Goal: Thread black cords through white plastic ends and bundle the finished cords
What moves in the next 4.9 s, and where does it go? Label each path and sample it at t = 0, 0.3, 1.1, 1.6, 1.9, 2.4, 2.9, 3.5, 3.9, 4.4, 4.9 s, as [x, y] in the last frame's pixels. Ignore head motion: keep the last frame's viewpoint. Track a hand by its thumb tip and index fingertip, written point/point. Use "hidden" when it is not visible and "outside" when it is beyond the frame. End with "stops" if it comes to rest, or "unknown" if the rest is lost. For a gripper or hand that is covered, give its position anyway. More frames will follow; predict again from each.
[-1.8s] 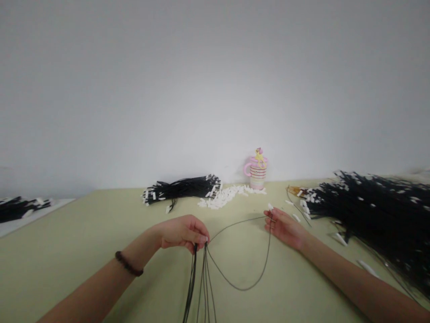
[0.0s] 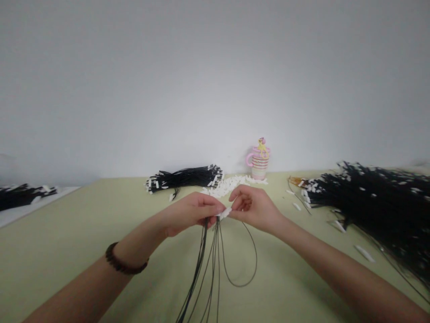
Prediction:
bunch of black cords: [212, 256] [212, 255] [214, 256] [210, 252] [212, 260] [216, 265] [219, 262] [220, 269] stops
white plastic end: [225, 214] [225, 214] [227, 210] [223, 200] [232, 217] [232, 225] [230, 223] [232, 225] [232, 221] [231, 220] [228, 220]
left hand: [224, 210]/[221, 220] [224, 213]/[218, 225] [223, 210]/[221, 218] [218, 200]/[217, 208] [227, 216]/[223, 226] [229, 223]/[227, 232] [228, 222]/[224, 232] [231, 227]/[228, 235] [229, 221]/[229, 230] stops
right hand: [227, 216]/[229, 205] [224, 219]/[232, 211] [224, 216]/[233, 210] [235, 244]/[232, 242] [231, 219]/[228, 220] [236, 205]/[229, 207] [238, 226]/[239, 227] [236, 228]/[238, 233] [232, 234]/[238, 242] [228, 241]/[230, 247] [237, 247]/[227, 237]

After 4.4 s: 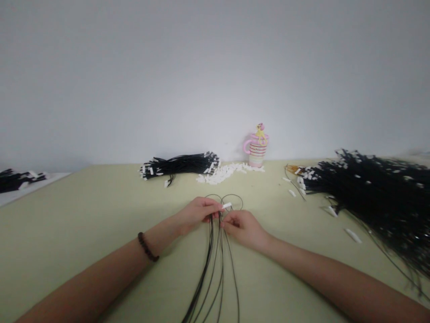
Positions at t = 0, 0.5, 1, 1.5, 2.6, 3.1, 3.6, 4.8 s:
right hand: [223, 225]/[224, 230] [232, 231]/[222, 222] [303, 169]/[292, 163] [291, 158]/[285, 158] [228, 215]/[231, 217] stops

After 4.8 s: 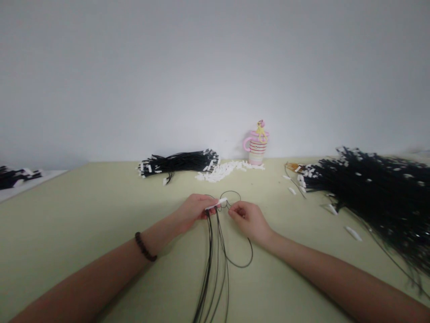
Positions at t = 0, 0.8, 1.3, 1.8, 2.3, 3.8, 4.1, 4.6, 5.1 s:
bunch of black cords: [217, 246] [219, 246] [219, 245] [219, 245] [219, 245] [218, 251] [219, 251] [218, 250] [213, 235]
white plastic end: [222, 201] [224, 200] [224, 199] [224, 199] [224, 200] [227, 207] [227, 207] [227, 208] [216, 187]
left hand: [220, 201]/[220, 209] [220, 200]/[222, 208] [222, 200]/[222, 208] [221, 200]/[222, 208] [220, 200]/[220, 210] [224, 208]/[223, 218] [225, 208]/[224, 218] [225, 210]/[224, 219] [214, 189]/[215, 195]

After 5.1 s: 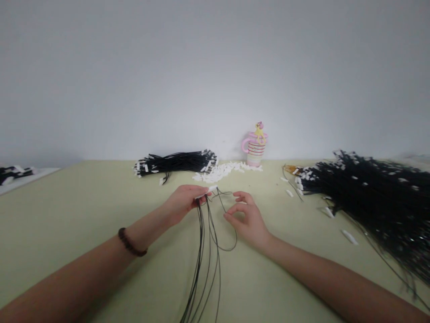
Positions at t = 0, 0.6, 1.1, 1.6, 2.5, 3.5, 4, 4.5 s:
bunch of black cords: [209, 238] [199, 236] [203, 258] [211, 251] stops
white plastic end: [213, 188] [212, 187] [222, 222] [222, 206] [222, 208] [221, 204] [219, 201] [219, 201]
left hand: [211, 191]/[212, 197] [207, 188]/[206, 198] [219, 220]/[216, 229] [219, 207]/[219, 213] [221, 207]/[219, 216] [218, 205]/[218, 213] [216, 201]/[217, 208] [217, 202]/[217, 209]
right hand: [228, 215]/[228, 216] [222, 217]/[222, 217] [241, 193]/[229, 193] [220, 229]/[224, 237] [246, 199]/[242, 205] [246, 184]/[243, 185] [236, 218]/[236, 226] [234, 219]/[235, 228]

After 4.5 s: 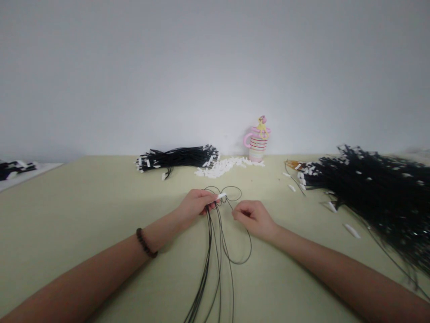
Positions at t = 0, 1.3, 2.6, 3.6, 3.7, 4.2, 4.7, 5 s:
bunch of black cords: [217, 242] [214, 245] [210, 249] stops
white plastic end: [222, 196] [224, 198] [226, 205] stops
left hand: [219, 196]/[220, 203] [221, 199]/[222, 206] [223, 205]/[222, 213] [223, 206]/[222, 214] [223, 206]/[222, 214] [223, 207]/[223, 215] [223, 205]/[222, 213] [224, 203]/[221, 211]
right hand: [236, 213]/[238, 222] [241, 213]/[244, 221] [235, 216]/[231, 218] [235, 217]/[230, 218] [235, 217]/[231, 219] [234, 216]/[230, 218] [234, 217]/[230, 219] [233, 219]/[233, 222]

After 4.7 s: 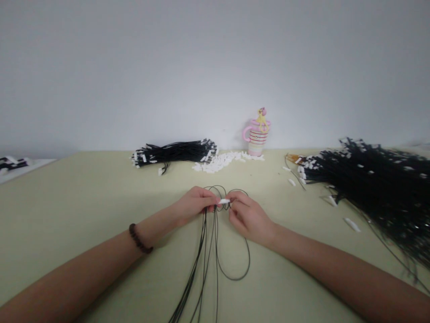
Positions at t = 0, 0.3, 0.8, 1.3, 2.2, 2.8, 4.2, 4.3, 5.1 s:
bunch of black cords: [211, 246] [212, 245] [211, 237] [202, 215] [206, 245] [211, 240] [214, 241] [213, 238] [220, 242]
white plastic end: [224, 201] [224, 200] [219, 189] [198, 155] [230, 216] [223, 196] [224, 197] [223, 196] [222, 193]
left hand: [222, 200]/[220, 208] [222, 199]/[219, 206] [216, 188]/[217, 195] [195, 160]/[197, 163] [226, 213]/[225, 221] [220, 197]/[219, 205] [222, 197]/[221, 204] [221, 197]/[220, 205] [220, 192]/[220, 200]
right hand: [232, 212]/[229, 215] [232, 214]/[232, 218] [233, 210]/[231, 209] [229, 210]/[226, 212] [232, 200]/[227, 187] [227, 242]/[226, 233] unknown

